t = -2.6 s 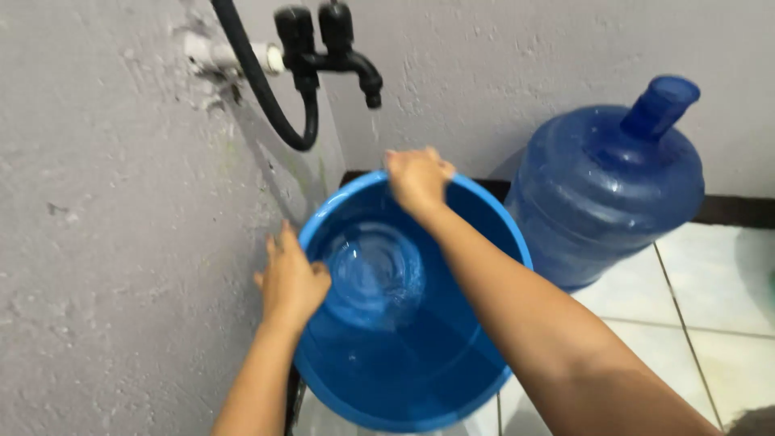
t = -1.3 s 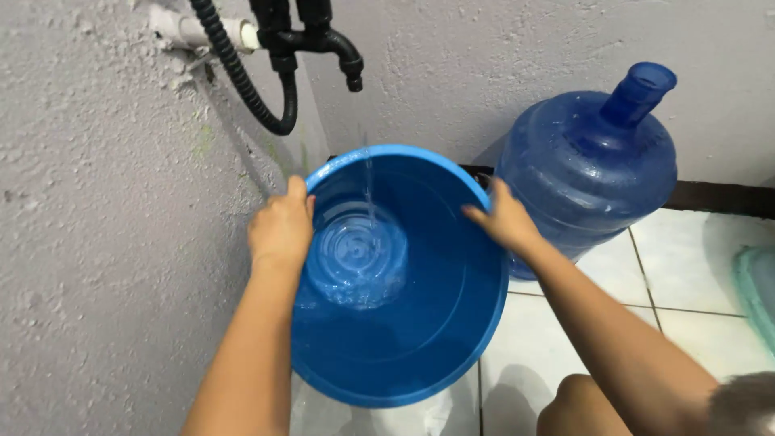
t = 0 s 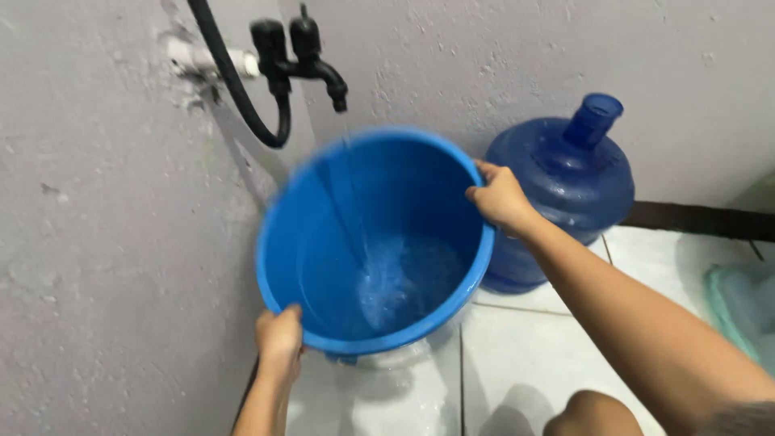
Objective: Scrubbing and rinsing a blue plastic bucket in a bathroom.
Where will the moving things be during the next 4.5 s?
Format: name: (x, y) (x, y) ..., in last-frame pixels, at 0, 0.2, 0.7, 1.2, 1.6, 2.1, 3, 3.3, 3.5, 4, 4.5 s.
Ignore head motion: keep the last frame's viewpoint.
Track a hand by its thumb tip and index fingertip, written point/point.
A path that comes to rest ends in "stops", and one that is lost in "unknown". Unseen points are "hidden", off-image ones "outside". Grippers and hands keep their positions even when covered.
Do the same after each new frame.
blue plastic bucket: (378, 248) (387, 254) (454, 277) (458, 284) (435, 311) (411, 252) (397, 192) (408, 258) (406, 255) (378, 253) (388, 264)
left hand: (293, 301)/(294, 304) (294, 306)/(295, 313) (326, 285)/(315, 280) (367, 216)/(366, 207) (384, 193)/(356, 197) (428, 230)/(386, 243) (367, 225)/(345, 238) (326, 201)/(324, 217) (314, 205)/(309, 221) (319, 278)/(308, 248) (311, 265)/(305, 246)
right hand: (469, 187)/(466, 154) (465, 185)/(458, 161) (463, 183)/(474, 141) (571, 180)/(567, 160) (563, 326)/(546, 329) (437, 346)/(426, 361) (441, 272)/(432, 279) (494, 276)/(499, 275) (508, 250)/(507, 249) (460, 264)/(497, 226) (460, 229)/(461, 209)

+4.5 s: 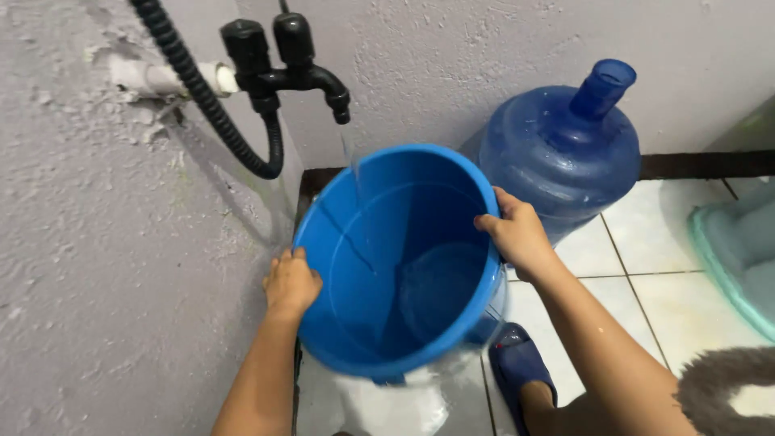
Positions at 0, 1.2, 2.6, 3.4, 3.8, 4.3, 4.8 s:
blue plastic bucket: (401, 264) (436, 276) (436, 295) (428, 304) (439, 307) (446, 302) (458, 284)
left hand: (313, 274)/(302, 252) (338, 307)/(322, 272) (442, 312)/(450, 309) (393, 293)/(420, 296) (400, 217)/(429, 237) (370, 214)/(351, 198) (342, 267)/(343, 282)
right hand: (481, 221)/(478, 196) (456, 255)/(493, 182) (406, 227)/(423, 227) (390, 255)/(410, 204) (400, 266)/(441, 205) (474, 246)/(478, 190) (551, 231)/(565, 186)

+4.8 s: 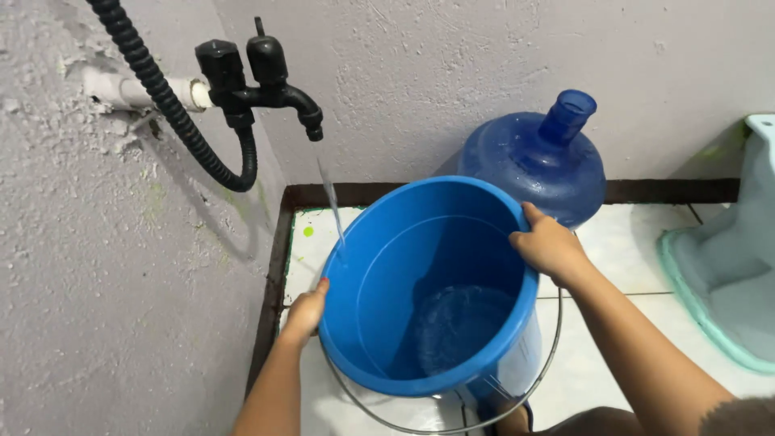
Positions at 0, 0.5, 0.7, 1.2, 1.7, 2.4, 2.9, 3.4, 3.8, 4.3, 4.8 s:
blue plastic bucket: (432, 293) (381, 267) (385, 265) (401, 282) (381, 263) (356, 194) (375, 181) (364, 201) (390, 201) (377, 264) (368, 273)
left hand: (321, 277)/(323, 293) (272, 230)/(264, 228) (264, 244)/(255, 245) (316, 208)/(305, 206) (356, 235)/(347, 223) (328, 282)/(319, 280) (328, 286)/(318, 276) (321, 293)/(308, 279) (361, 332)/(351, 317) (301, 292)/(292, 296) (305, 303)/(280, 275)
right hand: (515, 241)/(529, 200) (498, 258)/(494, 234) (503, 240)/(501, 211) (505, 289)/(503, 294) (426, 328)/(422, 341) (383, 286)/(383, 295) (430, 257)/(412, 272) (499, 228)/(451, 241) (529, 244)/(476, 247) (495, 203)/(468, 221) (435, 188)/(427, 184)

